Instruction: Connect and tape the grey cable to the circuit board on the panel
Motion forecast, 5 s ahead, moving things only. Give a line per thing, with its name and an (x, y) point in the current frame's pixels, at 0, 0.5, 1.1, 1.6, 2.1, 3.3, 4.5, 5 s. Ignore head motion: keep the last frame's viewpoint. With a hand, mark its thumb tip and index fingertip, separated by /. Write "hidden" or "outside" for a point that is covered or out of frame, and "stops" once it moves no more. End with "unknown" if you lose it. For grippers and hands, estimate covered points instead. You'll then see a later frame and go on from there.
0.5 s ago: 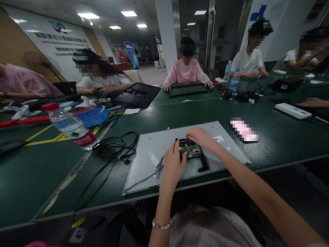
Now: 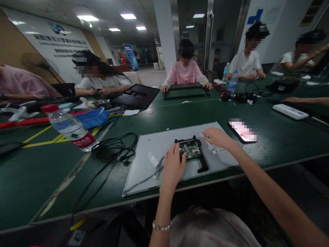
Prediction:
flat ribbon cable with white connector: (211, 148) (211, 148) (211, 148) (211, 148) (209, 149) (203, 150) hidden (208, 147)
small white tape piece: (202, 135) (196, 137) (189, 138) (190, 139) (190, 139) (190, 139) (190, 138) (202, 139)

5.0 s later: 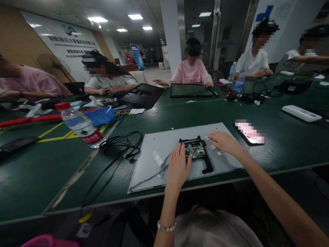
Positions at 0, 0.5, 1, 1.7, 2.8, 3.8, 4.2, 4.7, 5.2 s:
grey cable: (163, 167) (163, 167) (163, 167) (163, 167) (163, 167) (165, 164) (167, 160) stops
long white tape strip: (157, 158) (157, 158) (157, 158) (157, 158) (157, 158) (160, 154) (164, 155) (168, 160) (168, 159)
small white tape piece: (208, 138) (208, 137) (194, 137) stops
left hand: (190, 155)/(185, 144) (190, 155)/(185, 144) (190, 155)/(185, 144) (191, 155)/(185, 145) (191, 155)/(186, 145) (162, 162)/(165, 158) (170, 164)/(171, 159) (170, 164)/(166, 154) (171, 164)/(166, 153)
right hand: (211, 140)/(207, 139) (211, 138)/(208, 139) (196, 137)/(193, 139) (216, 150)/(211, 147) (210, 152)/(207, 153) (217, 155)/(212, 154) stops

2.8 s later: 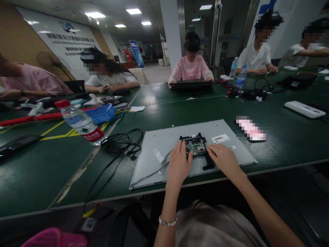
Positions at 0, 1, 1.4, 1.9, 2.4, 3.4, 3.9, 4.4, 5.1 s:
grey cable: (163, 164) (164, 161) (167, 158) (169, 157) (169, 156) (166, 158) (165, 163) stops
long white tape strip: (158, 154) (160, 152) (164, 153) (168, 157) (168, 157) (159, 149) (160, 150) stops
flat ribbon cable with white connector: (207, 147) (209, 148) (209, 149) (209, 148) (209, 148) (215, 141) hidden hidden (221, 149)
small white tape piece: (194, 135) (194, 135) (194, 135) (194, 135) (194, 135) (194, 135) (194, 135) (195, 134) (207, 132)
left hand: (191, 152)/(185, 142) (161, 159)/(164, 156) (170, 161)/(171, 157) (170, 162)/(166, 152) (171, 161)/(166, 151) (161, 156)/(166, 153) (179, 152)/(179, 146) (194, 152)/(193, 143) (193, 152)/(192, 142)
right hand: (210, 150)/(206, 151) (217, 152)/(211, 151) (217, 153)/(211, 151) (217, 153)/(211, 152) (216, 152)/(211, 150) (220, 143)/(214, 142) (208, 139)/(203, 135) (193, 137)/(193, 131) (211, 133)/(206, 132)

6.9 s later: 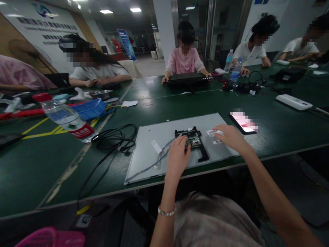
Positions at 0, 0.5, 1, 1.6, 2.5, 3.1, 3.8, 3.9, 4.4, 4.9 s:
grey cable: (159, 158) (159, 158) (159, 158) (159, 158) (163, 148) (161, 149) (168, 144) (159, 157) stops
flat ribbon cable with white connector: (216, 142) (214, 140) (202, 140) (202, 141) (203, 139) (201, 138) (210, 134) (210, 134) (212, 138) (214, 142)
small white tape piece: (190, 129) (190, 129) (190, 129) (190, 129) (190, 129) (190, 129) (190, 129) (190, 129) (190, 129) (200, 128)
left hand: (188, 146)/(189, 138) (189, 147)/(189, 138) (192, 148)/(194, 139) (193, 148)/(194, 139) (161, 149)/(159, 142) (156, 148)/(158, 146) (172, 144)/(171, 136) (181, 143)/(180, 132) (187, 146)/(186, 137) (187, 146)/(186, 137)
right hand: (215, 133)/(211, 131) (216, 136)/(214, 136) (205, 143)/(201, 143) (207, 147)/(199, 141) (209, 144)/(203, 138) (206, 140)/(200, 140) (212, 134)/(207, 131) (207, 132)/(202, 129) (191, 129)/(188, 130) (203, 127)/(200, 128)

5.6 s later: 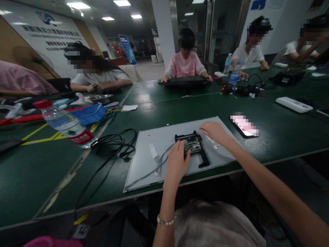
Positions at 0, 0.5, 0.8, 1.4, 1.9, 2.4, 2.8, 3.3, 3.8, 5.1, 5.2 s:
grey cable: (159, 163) (159, 163) (159, 163) (159, 163) (159, 163) (159, 163) (159, 163) (159, 163) (159, 162) (163, 157) (163, 157)
long white tape strip: (153, 150) (153, 150) (153, 150) (153, 150) (153, 150) (153, 150) (153, 150) (153, 150) (153, 151) (162, 158) (163, 157)
flat ribbon cable with white connector: (216, 146) (215, 145) (214, 145) (213, 144) (212, 141) (210, 141) (202, 145) stops
small white tape piece: (200, 130) (190, 133) stops
left hand: (188, 151)/(186, 141) (188, 152)/(186, 141) (188, 152)/(186, 141) (188, 152)/(186, 141) (188, 152)/(186, 142) (188, 152)/(186, 142) (189, 152)/(186, 142) (189, 152)/(186, 141) (157, 160)/(156, 153) (165, 163)/(164, 151) (165, 162)/(163, 151)
right hand: (202, 130)/(200, 131) (191, 134)/(190, 136) (191, 135)/(189, 136) (214, 145)/(210, 140) (213, 143)/(212, 142) (212, 143)/(209, 143) (205, 148)/(201, 148) (213, 149)/(207, 147) (213, 152)/(207, 148) stops

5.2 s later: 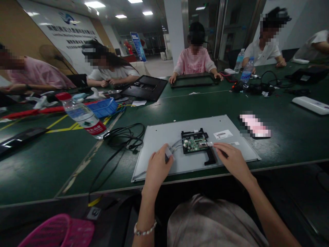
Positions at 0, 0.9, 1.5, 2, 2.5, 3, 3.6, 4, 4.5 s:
grey cable: (169, 151) (171, 152) (168, 154) (168, 154) (167, 155) (166, 156) (166, 156) (161, 162) (161, 162)
long white tape strip: (168, 152) (169, 153) (165, 148) (160, 147) (157, 147) (156, 148) (157, 147) (157, 150) (157, 150)
flat ribbon cable with white connector: (210, 143) (211, 145) (219, 139) (220, 139) (220, 139) (220, 139) (220, 140) hidden hidden
small white tape piece: (196, 130) (196, 130) (196, 130) (196, 130) (196, 130) (196, 130) (196, 130) (196, 130) (200, 124)
left hand: (170, 156)/(169, 145) (174, 158)/(174, 151) (167, 157)/(170, 153) (167, 155)/(167, 153) (164, 155)/(166, 155) (162, 156)/(164, 154) (159, 157)/(163, 152) (181, 150)/(182, 143) (194, 153)/(194, 142)
right hand: (218, 151)/(212, 147) (216, 151)/(210, 145) (224, 142)/(218, 139) (227, 143)/(220, 138) (226, 144)/(219, 139) (226, 144)/(220, 139) (225, 142)/(218, 137) (203, 134)/(199, 130) (203, 126)/(199, 126)

